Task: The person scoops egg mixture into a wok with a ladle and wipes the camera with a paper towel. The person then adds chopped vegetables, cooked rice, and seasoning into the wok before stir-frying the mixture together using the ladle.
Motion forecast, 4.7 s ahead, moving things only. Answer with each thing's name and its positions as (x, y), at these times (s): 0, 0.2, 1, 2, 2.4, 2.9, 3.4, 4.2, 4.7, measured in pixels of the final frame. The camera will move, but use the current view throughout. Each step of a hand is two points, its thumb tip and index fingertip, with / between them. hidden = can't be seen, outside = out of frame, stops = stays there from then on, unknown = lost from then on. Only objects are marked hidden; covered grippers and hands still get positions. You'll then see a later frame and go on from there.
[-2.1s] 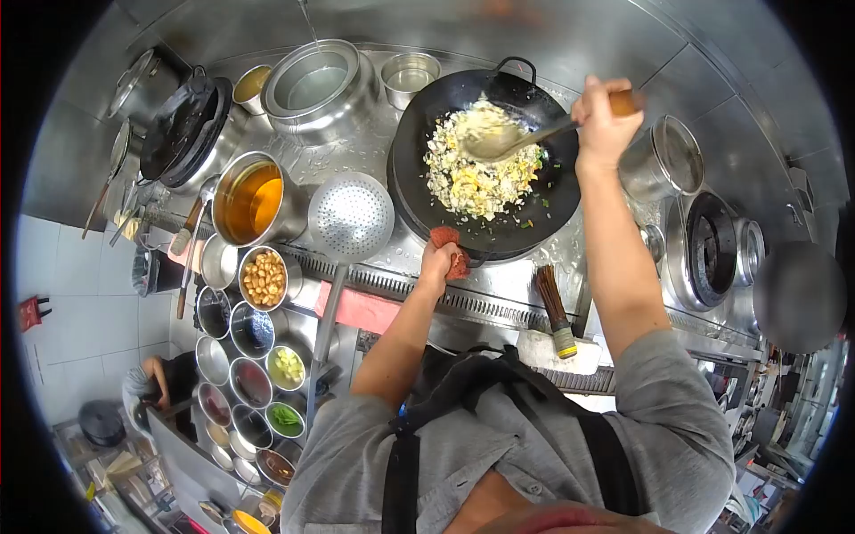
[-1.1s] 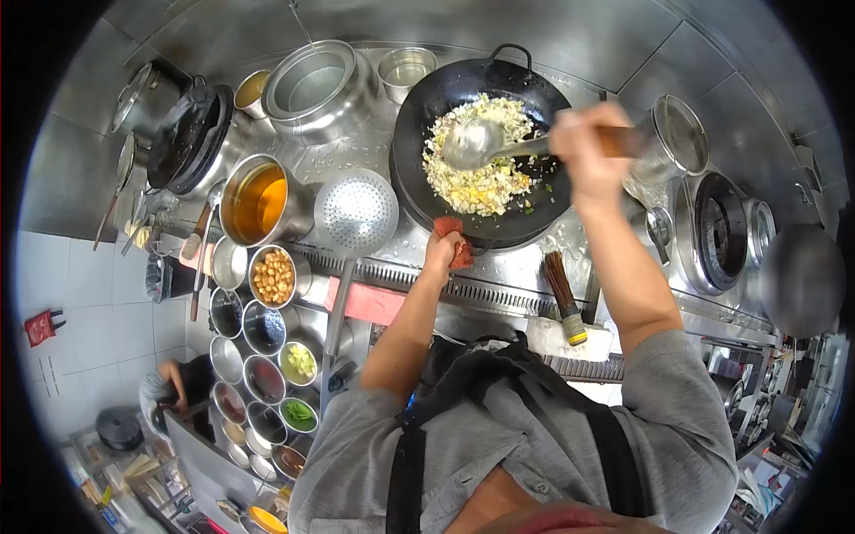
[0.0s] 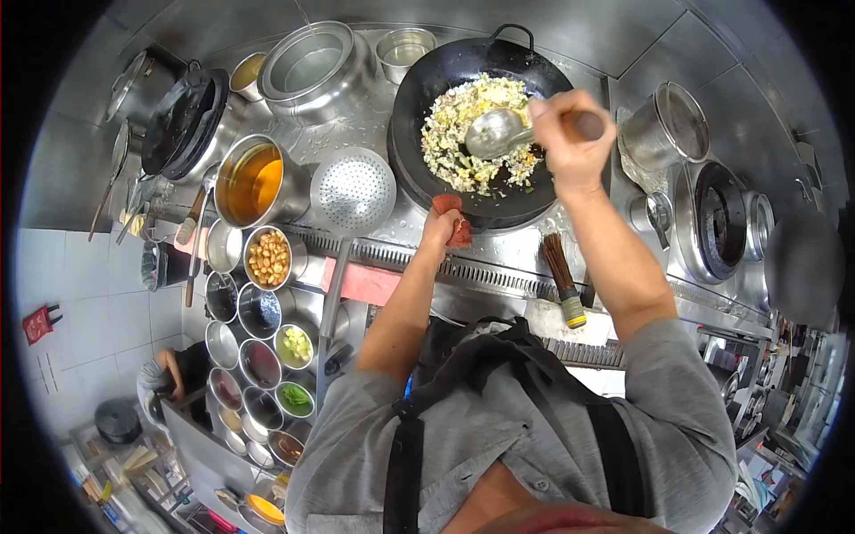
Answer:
black wok: (484, 132) (482, 130) (460, 207) (483, 175) (473, 144) (476, 119) (476, 125) (485, 131) (485, 125)
steel ladle with wooden handle: (521, 132) (509, 136) (571, 207) (542, 170) (581, 101) (539, 76) (522, 95) (549, 127) (535, 103)
small red cloth: (453, 219) (453, 218) (442, 285) (446, 239) (448, 224) (452, 218) stops
left hand: (460, 212)/(459, 200) (460, 213)/(459, 202) (449, 261)/(450, 248) (451, 236)/(451, 224) (453, 220)/(454, 208) stops
right hand: (539, 98)/(551, 113) (544, 99)/(554, 114) outside/(670, 17) (579, 49)/(595, 69) (723, 43)/(728, 75) (575, 7)/(587, 28) (541, 26)/(553, 42) (593, 65)/(607, 87) (591, 51)/(601, 69)

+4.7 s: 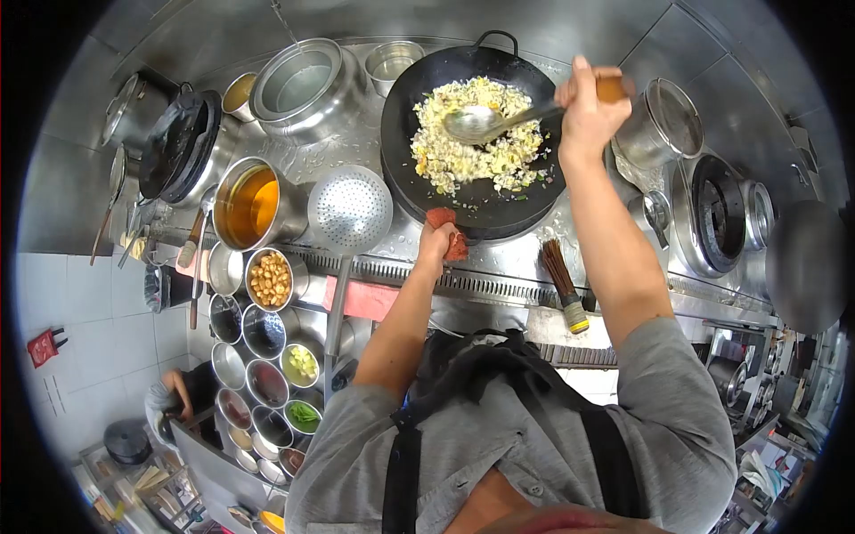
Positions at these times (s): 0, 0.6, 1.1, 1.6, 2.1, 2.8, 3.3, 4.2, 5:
black wok: (476, 140) (479, 138) (473, 190) (477, 170) (476, 160) (479, 140) stops
steel ladle with wooden handle: (524, 116) (556, 85) (550, 201) (537, 197) (530, 168) (517, 115) (498, 132) (507, 123) (514, 225)
small red cloth: (449, 231) (449, 231) (448, 295) (447, 261) (449, 257) (450, 236) (383, 297) stops
left hand: (452, 229)/(451, 218) (454, 225)/(453, 215) (453, 271)/(453, 259) (447, 257)/(447, 244) (452, 256)/(452, 241) (447, 215)/(451, 220) (392, 299)/(375, 291) stops
right hand: (577, 58)/(588, 76) (612, 30)/(616, 48) (608, 7)/(628, 27) (582, 74)/(601, 93) (565, 68)/(581, 88) (486, 59)/(504, 55) (529, 79)/(540, 93) (524, 73)/(535, 89) (543, 318)/(548, 285)

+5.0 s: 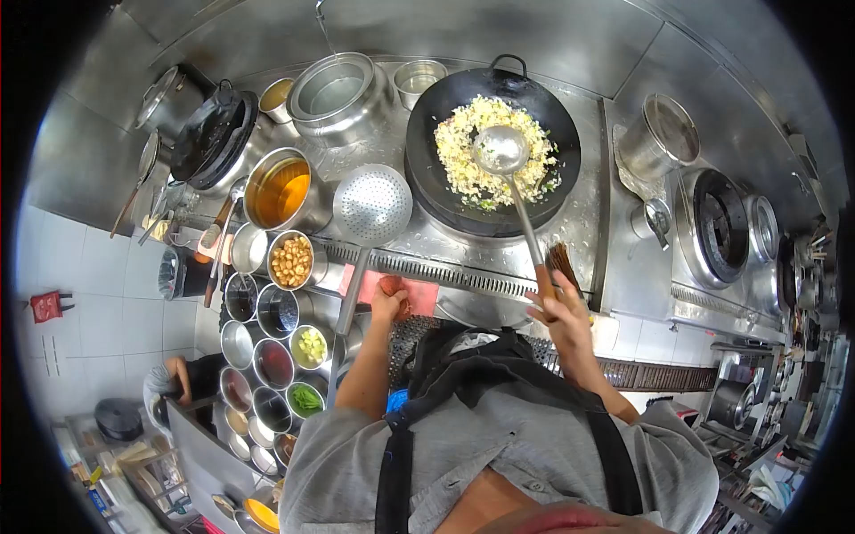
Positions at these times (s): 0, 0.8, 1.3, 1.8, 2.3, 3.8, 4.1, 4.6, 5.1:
black wok: (493, 150) (493, 150) (493, 150) (493, 151) (483, 208) (487, 155) stops
steel ladle with wooden handle: (520, 208) (532, 189) (538, 162) (564, 210) (607, 279) (579, 166) (526, 173) (520, 156) (529, 182)
small red cloth: (393, 287) (393, 285) (394, 282) (447, 235) (475, 301) (455, 225) stops
left hand: (404, 288)/(391, 279) (406, 286)/(394, 275) (406, 285)/(396, 275) (445, 210)/(449, 218) (480, 266)/(479, 253) (462, 224)/(462, 213) (465, 219)/(465, 209) stops
right hand: (546, 292)/(551, 266) (566, 281)/(572, 256) (542, 238)/(552, 219) (603, 296)/(605, 268) (670, 350)/(669, 322) (597, 298)/(610, 264) (550, 236)/(555, 220) (547, 231)/(549, 210) (558, 257)/(562, 235)

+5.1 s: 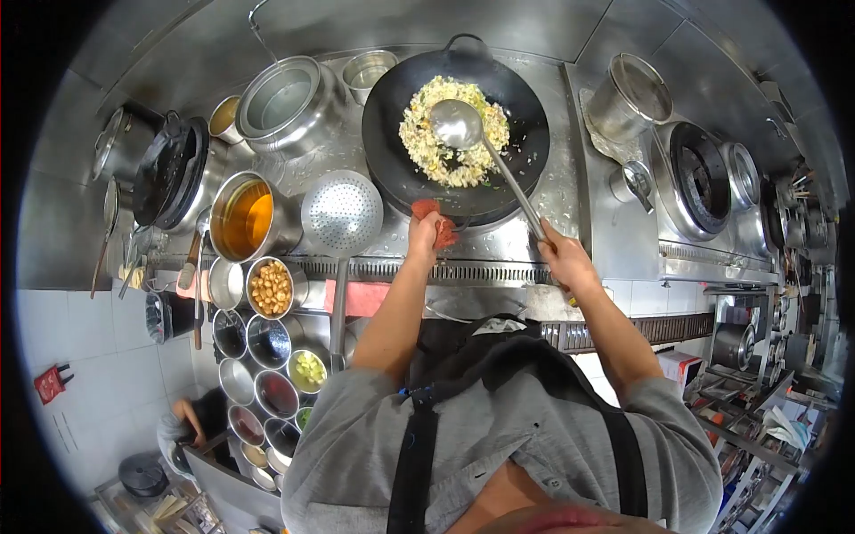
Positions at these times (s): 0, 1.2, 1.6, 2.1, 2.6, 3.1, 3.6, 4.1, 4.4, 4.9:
black wok: (456, 135) (455, 133) (455, 134) (466, 208) (474, 222) (468, 194) (460, 144) (455, 136) stops
steel ladle with wooden handle: (502, 168) (504, 157) (478, 168) (590, 259) (575, 238) (566, 238) (563, 133) (491, 140) stops
small red cloth: (436, 223) (435, 222) (434, 222) (447, 303) (448, 319) (441, 282) (447, 229) stops
left hand: (440, 214)/(439, 205) (439, 212)/(440, 206) (439, 212)/(441, 207) (450, 270)/(447, 258) (452, 293)/(445, 277) (447, 269)/(441, 253) (449, 222)/(446, 208) stops
right hand: (545, 243)/(545, 218) (542, 226)/(540, 208) (544, 246)/(533, 214) (667, 325)/(656, 294) (643, 311)/(632, 279) (637, 311)/(627, 280) (605, 262)/(609, 231) (533, 216)/(531, 194) (537, 219)/(537, 195) (524, 202)/(525, 181)

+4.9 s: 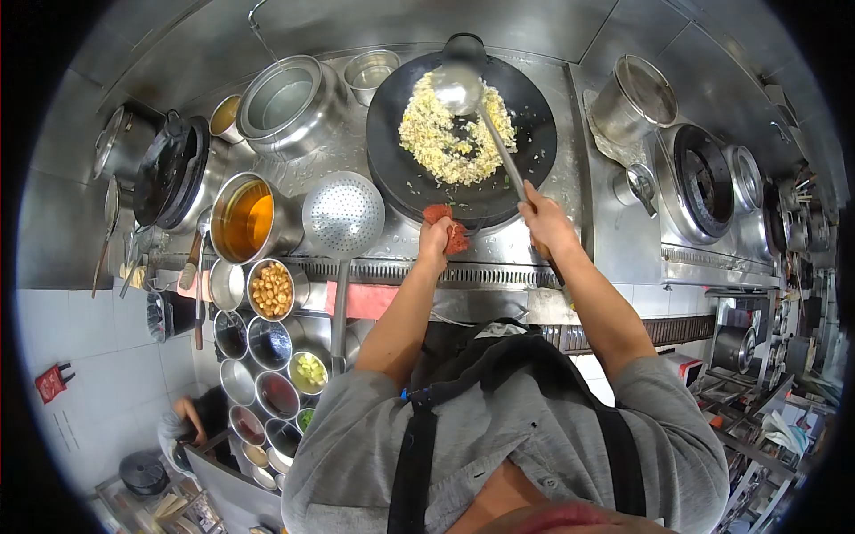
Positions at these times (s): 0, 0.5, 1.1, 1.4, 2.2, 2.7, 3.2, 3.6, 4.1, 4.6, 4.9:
black wok: (462, 136) (463, 138) (483, 191) (473, 222) (470, 161) (459, 135) (460, 139) (460, 139) (460, 139) (464, 139) (476, 203)
steel ladle with wooden handle: (497, 142) (495, 148) (572, 243) (567, 216) (547, 180) (526, 142) (494, 161) (503, 150) (516, 201) (582, 194) (578, 255)
small red cloth: (448, 228) (447, 229) (449, 272) (456, 336) (457, 267) (444, 225) (402, 324) (424, 340) (420, 303) (442, 223) (453, 288)
left hand: (452, 219)/(451, 210) (452, 218)/(452, 212) (451, 250)/(452, 240) (455, 302)/(451, 287) (452, 255)/(451, 245) (445, 212)/(444, 204) (414, 325)/(409, 317) (428, 349)/(414, 338) (428, 297)/(419, 290) (443, 205)/(448, 208) (453, 262)/(448, 250)
right hand: (526, 206)/(528, 185) (549, 225)/(542, 193) (658, 300)/(646, 269) (633, 287)/(624, 259) (614, 260)/(606, 231) (572, 249)/(569, 225) (545, 223)/(539, 207) (568, 225)/(564, 202) (607, 259)/(592, 230) (645, 273)/(637, 243) (666, 310)/(658, 280)

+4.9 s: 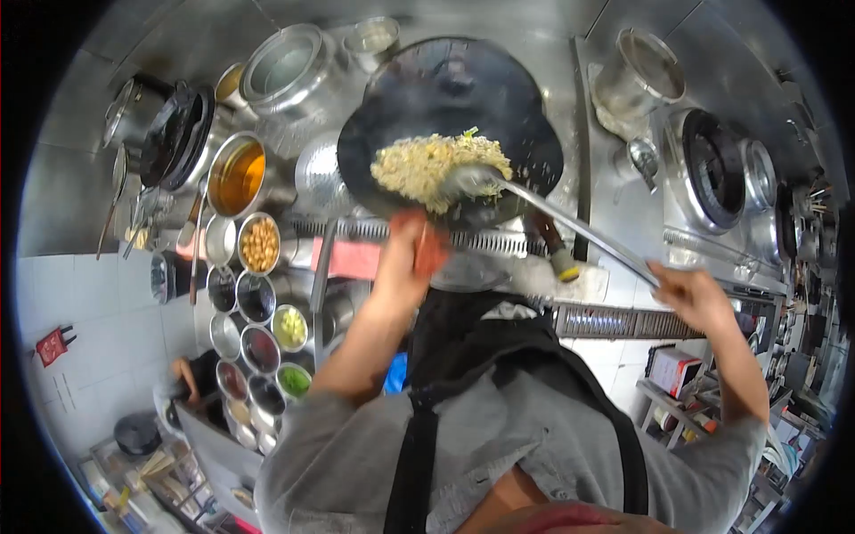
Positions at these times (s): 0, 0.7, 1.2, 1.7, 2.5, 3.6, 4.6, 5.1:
black wok: (450, 155) (456, 137) (449, 154) (450, 117) (447, 101) (454, 137) (448, 146) (463, 119)
steel ladle with wooden handle: (558, 215) (534, 152) (536, 154) (538, 111) (483, 97) (531, 139) (536, 139) (549, 151)
small red cloth: (422, 240) (437, 252) (431, 278) (427, 217) (435, 189) (434, 250) (425, 253) (434, 248)
left hand: (422, 213)/(419, 201) (435, 234)/(436, 227) (432, 240)/(435, 226) (428, 198)/(426, 188) (439, 178)/(440, 171) (433, 239)/(430, 226) (427, 225)/(423, 211) (444, 239)/(431, 218)
right hand: (655, 283)/(648, 249) (601, 240)/(597, 210) (609, 244)/(604, 212) (604, 225)/(605, 193) (529, 169)/(529, 153) (594, 229)/(590, 193) (602, 232)/(601, 199) (576, 270)/(581, 232)

